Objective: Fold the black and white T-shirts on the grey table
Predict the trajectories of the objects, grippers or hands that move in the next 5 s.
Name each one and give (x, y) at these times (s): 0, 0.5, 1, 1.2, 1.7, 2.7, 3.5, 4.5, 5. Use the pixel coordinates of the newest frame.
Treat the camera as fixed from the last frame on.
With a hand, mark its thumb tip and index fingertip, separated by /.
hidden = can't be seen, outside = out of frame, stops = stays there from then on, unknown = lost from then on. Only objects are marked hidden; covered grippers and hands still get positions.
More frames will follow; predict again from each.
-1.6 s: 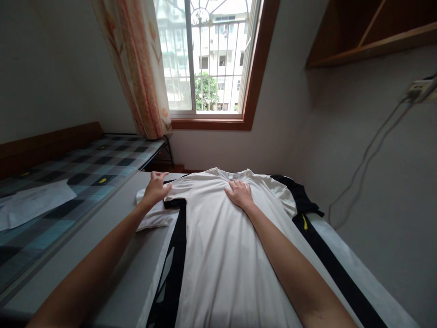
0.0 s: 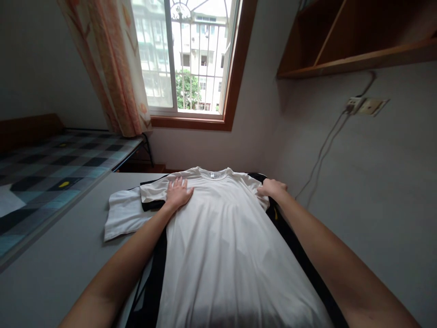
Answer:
right hand: (258, 189)/(263, 187) (272, 177)/(269, 179) unknown

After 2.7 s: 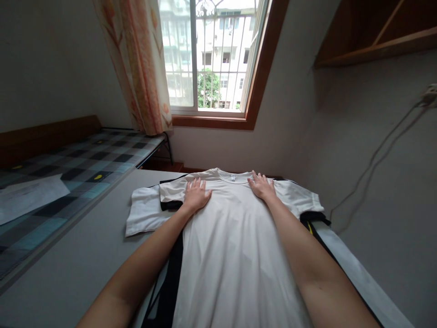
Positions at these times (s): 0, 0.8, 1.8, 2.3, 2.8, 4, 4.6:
right hand: (248, 178)/(253, 171) (257, 191)/(262, 184) (246, 186)/(251, 180) (247, 191)/(252, 184) unknown

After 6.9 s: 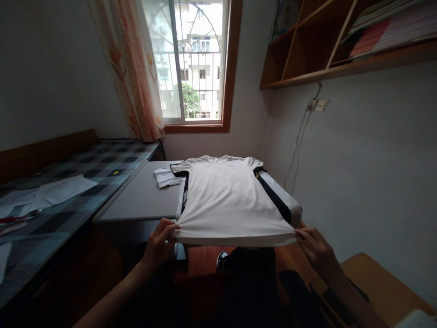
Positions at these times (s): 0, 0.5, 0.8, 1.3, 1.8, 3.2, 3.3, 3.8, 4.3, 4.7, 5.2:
left hand: (175, 231)/(180, 229) (179, 248)/(184, 249) (190, 245)/(189, 243) (211, 196)/(207, 187) (208, 197)/(202, 188) (203, 194)/(198, 186) stops
right hand: (298, 237)/(293, 232) (298, 246)/(293, 243) (284, 235)/(281, 236) (226, 191)/(227, 188) (248, 188)/(252, 184) (252, 191)/(257, 187) (252, 191)/(257, 187) unknown

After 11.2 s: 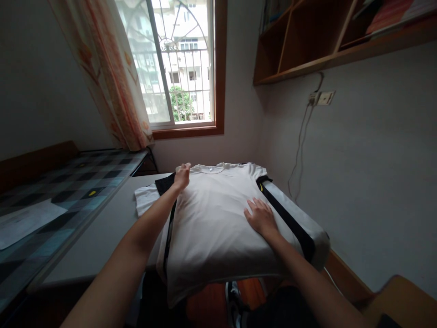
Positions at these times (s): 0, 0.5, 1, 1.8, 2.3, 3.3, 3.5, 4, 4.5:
left hand: (187, 176)/(191, 166) (200, 184)/(198, 185) (202, 183)/(199, 182) (197, 179)/(195, 175) (197, 184)/(196, 178) (200, 196)/(202, 193) stops

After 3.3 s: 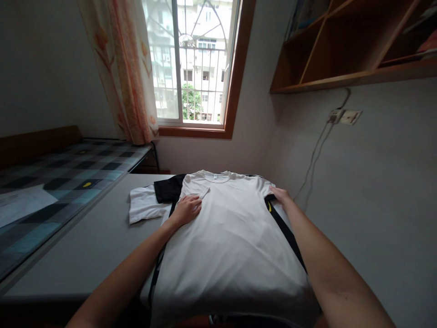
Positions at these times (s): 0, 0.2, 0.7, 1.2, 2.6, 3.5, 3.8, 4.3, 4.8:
left hand: (200, 207)/(203, 203) (200, 207)/(203, 203) (200, 207)/(202, 203) (200, 207)/(203, 203) (200, 208)/(203, 201) (202, 192)/(202, 191) (206, 187)/(197, 179) (206, 187)/(200, 179) (208, 190)/(195, 181)

